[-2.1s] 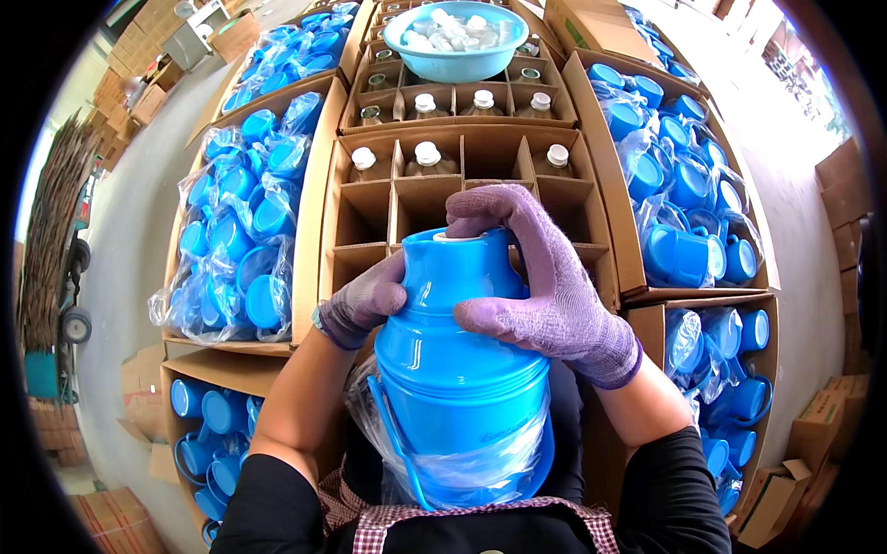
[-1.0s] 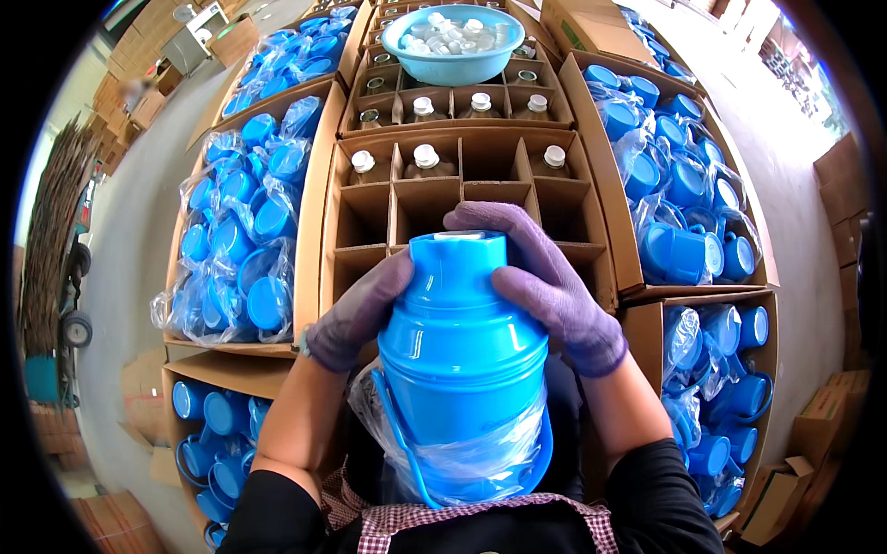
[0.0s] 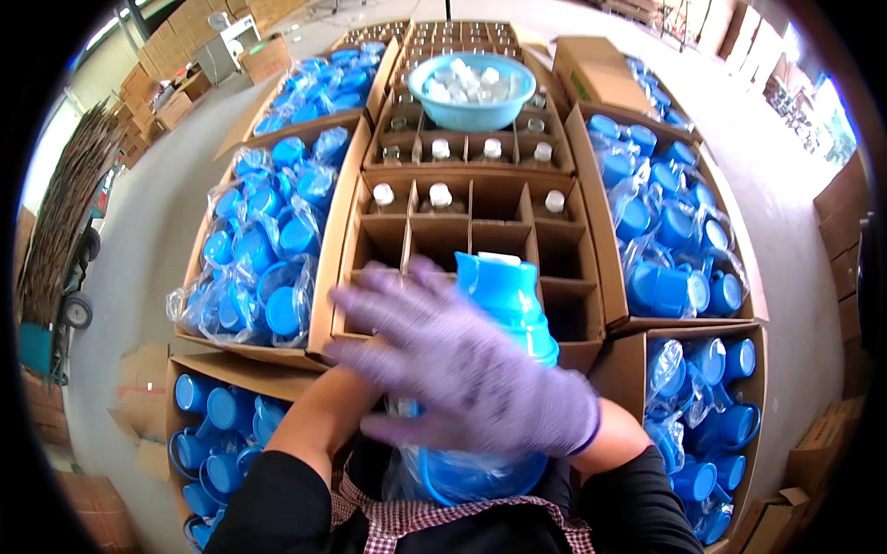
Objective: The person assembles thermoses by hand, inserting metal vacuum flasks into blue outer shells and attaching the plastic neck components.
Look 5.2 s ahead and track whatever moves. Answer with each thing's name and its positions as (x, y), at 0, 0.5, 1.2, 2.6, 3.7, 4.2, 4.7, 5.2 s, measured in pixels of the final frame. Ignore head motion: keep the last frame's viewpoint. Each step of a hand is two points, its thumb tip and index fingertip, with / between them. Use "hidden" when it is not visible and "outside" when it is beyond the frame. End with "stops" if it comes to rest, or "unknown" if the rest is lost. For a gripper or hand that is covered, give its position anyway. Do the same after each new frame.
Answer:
blue thermos in plastic wrap: (485, 388) (446, 522) outside outside (398, 456) (388, 461) (413, 441) (414, 429)
left hand: (456, 283)/(483, 304) (377, 507)/(396, 388) outside/(383, 525) outside/(381, 503) (221, 466)/(255, 386) (212, 475)/(249, 406) (237, 436)/(286, 374) (222, 427)/(276, 365)
right hand: (388, 418)/(336, 348) (466, 455)/(464, 409) outside outside (596, 465)/(564, 448) (565, 488)/(535, 444) (578, 489)/(544, 438) (579, 470)/(530, 423)

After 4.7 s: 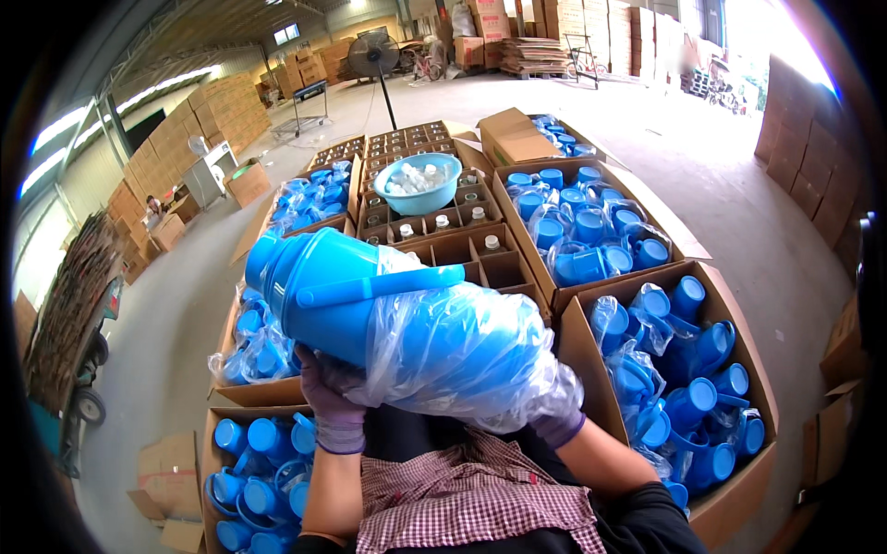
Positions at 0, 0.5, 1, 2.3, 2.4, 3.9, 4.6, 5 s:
blue thermos in plastic wrap: (402, 332) (403, 335) (391, 338) (518, 430) (503, 418) (668, 368) hidden hidden
left hand: (299, 351)/(330, 322) (287, 357)/(321, 329) (277, 364)/(309, 339) (579, 385)/(587, 332) (642, 410)/(663, 364) (446, 410)/(453, 390) (409, 396)/(409, 378) (409, 395)/(412, 377)
right hand: (514, 349)/(485, 336) (513, 343)/(477, 334) (498, 356)/(476, 342) (569, 486)/(597, 419) (565, 477)/(607, 423) (673, 370)/(678, 342) (645, 303)/(661, 286) (651, 296)/(663, 273)

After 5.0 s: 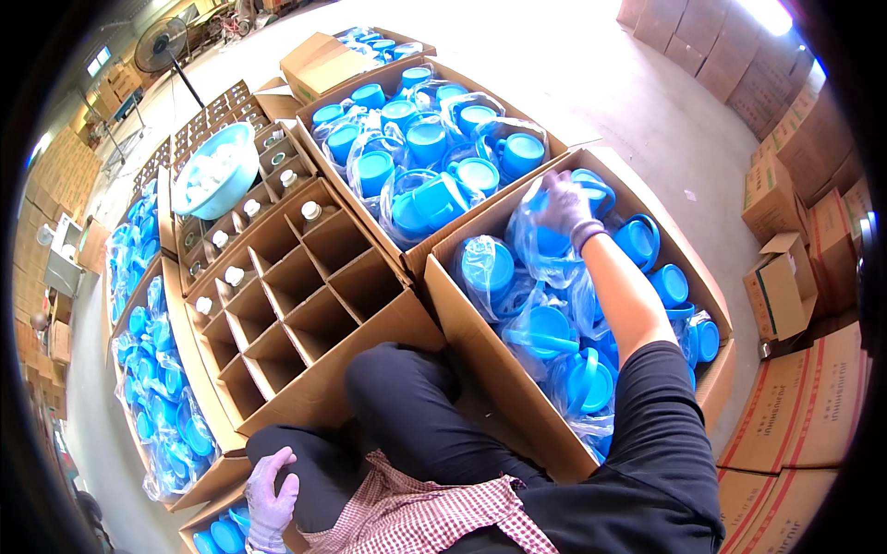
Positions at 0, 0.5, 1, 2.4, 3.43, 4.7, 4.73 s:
blue thermos shell with handle: (547, 249) (535, 246) (543, 259) outside (338, 463) (319, 489) (321, 486)
blue thermos neck piece: hidden hidden hidden hidden (293, 362) (223, 408) (222, 409)
blue cup lid: (550, 211) (539, 214) (548, 228) hidden (265, 322) (538, 185) (575, 203)
right hand: (541, 211)/(551, 178) (530, 218)/(545, 188) (532, 249)/(537, 248) unknown

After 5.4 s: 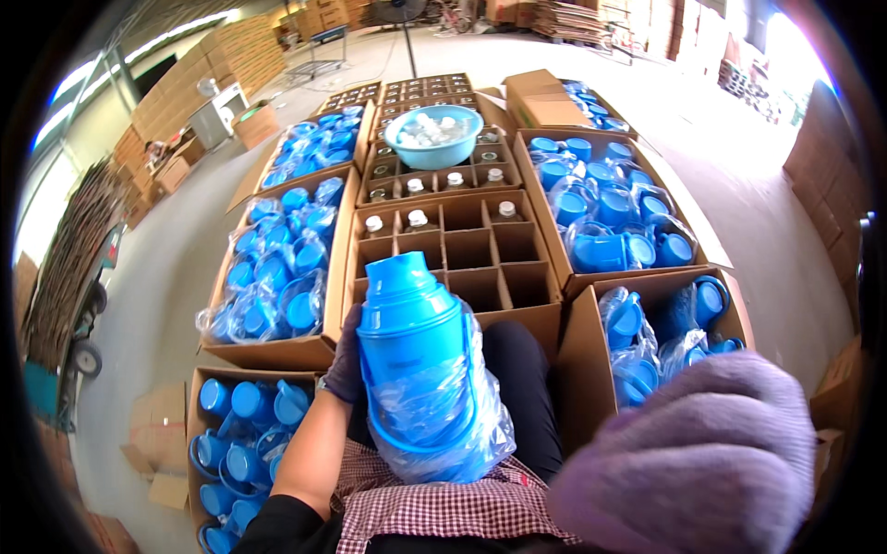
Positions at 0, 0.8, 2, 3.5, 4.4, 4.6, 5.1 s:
blue thermos shell with handle: (427, 395) (431, 396) (426, 347) (428, 335) (437, 351) stops
blue thermos neck piece: (405, 294) (416, 290) (428, 286) (425, 267) (378, 256) (371, 274) (364, 222)
silver vacuum flask with white cap: (507, 215) (507, 215) (507, 215) (507, 215) (511, 212) (512, 211) (481, 115)
left hand: (352, 304)/(398, 304) (358, 301)/(398, 300) (346, 326)/(375, 316) (374, 297)/(389, 280) (346, 236)/(378, 233) (339, 257)/(370, 254) (316, 195)/(377, 181)
right hand: (558, 451)/(539, 466) (507, 501)/(477, 519) (494, 275)/(490, 262) (469, 298)/(458, 265) (473, 199)/(483, 192) (507, 223)/(521, 209) (521, 53)/(518, 44)

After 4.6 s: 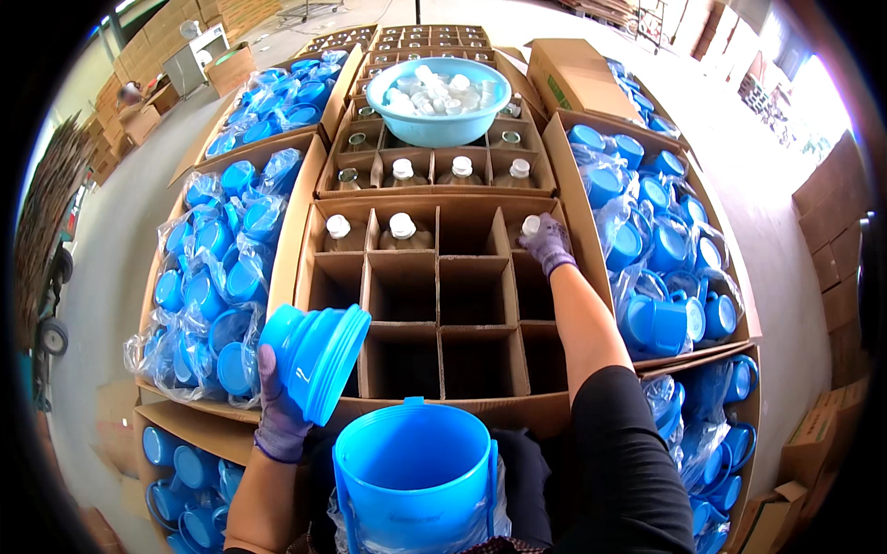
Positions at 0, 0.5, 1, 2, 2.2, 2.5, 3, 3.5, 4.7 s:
blue thermos shell with handle: (416, 492) (416, 492) (416, 492) (416, 492) (416, 492) (416, 492) (437, 511) (427, 521) outside
blue thermos neck piece: (316, 357) (287, 321) (260, 430) (422, 398) (421, 405) (415, 416) (429, 405) (427, 463) outside
silver vacuum flask with white cap: (532, 231) (613, 116) (440, 296) hidden hidden hidden (427, 379) (412, 507) hidden
left hand: (258, 351)/(314, 318) (179, 278)/(305, 235) (169, 400)/(264, 365) (368, 375)/(457, 344) (370, 371)/(430, 335) (361, 387)/(423, 345) (417, 434)/(408, 352) (419, 396)/(454, 356) outside
right hand: (519, 241)/(539, 223) (701, 14)/outside (458, 28)/(427, 22) (490, 356)/(501, 344) (393, 380)/(416, 351) (402, 410)/(412, 358) (475, 383)/(436, 331) outside/(343, 547) unknown

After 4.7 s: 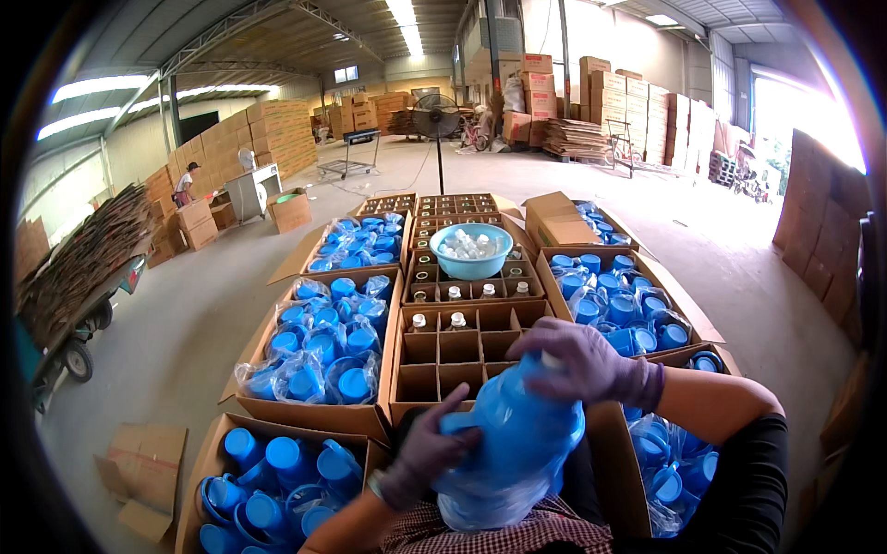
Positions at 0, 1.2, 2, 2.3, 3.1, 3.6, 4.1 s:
blue thermos shell with handle: (502, 464) (506, 467) (497, 452) (477, 378) (470, 372) (482, 368) (483, 371)
blue thermos neck piece: (538, 402) (517, 425) (494, 396) (330, 296) (345, 300) (359, 295) (358, 303)
left hand: (496, 452)/(481, 401) (452, 450)/(469, 399) (450, 443)/(427, 392) (321, 379)/(353, 350) (338, 379)/(372, 352) (352, 372)/(381, 348) (345, 372)/(389, 349)
right hand: (528, 385)/(519, 355) (518, 442)/(489, 419) (559, 407)/(565, 338) (556, 429)/(561, 413) (550, 391)/(538, 370) (551, 397)/(540, 382) (548, 413)/(540, 401)

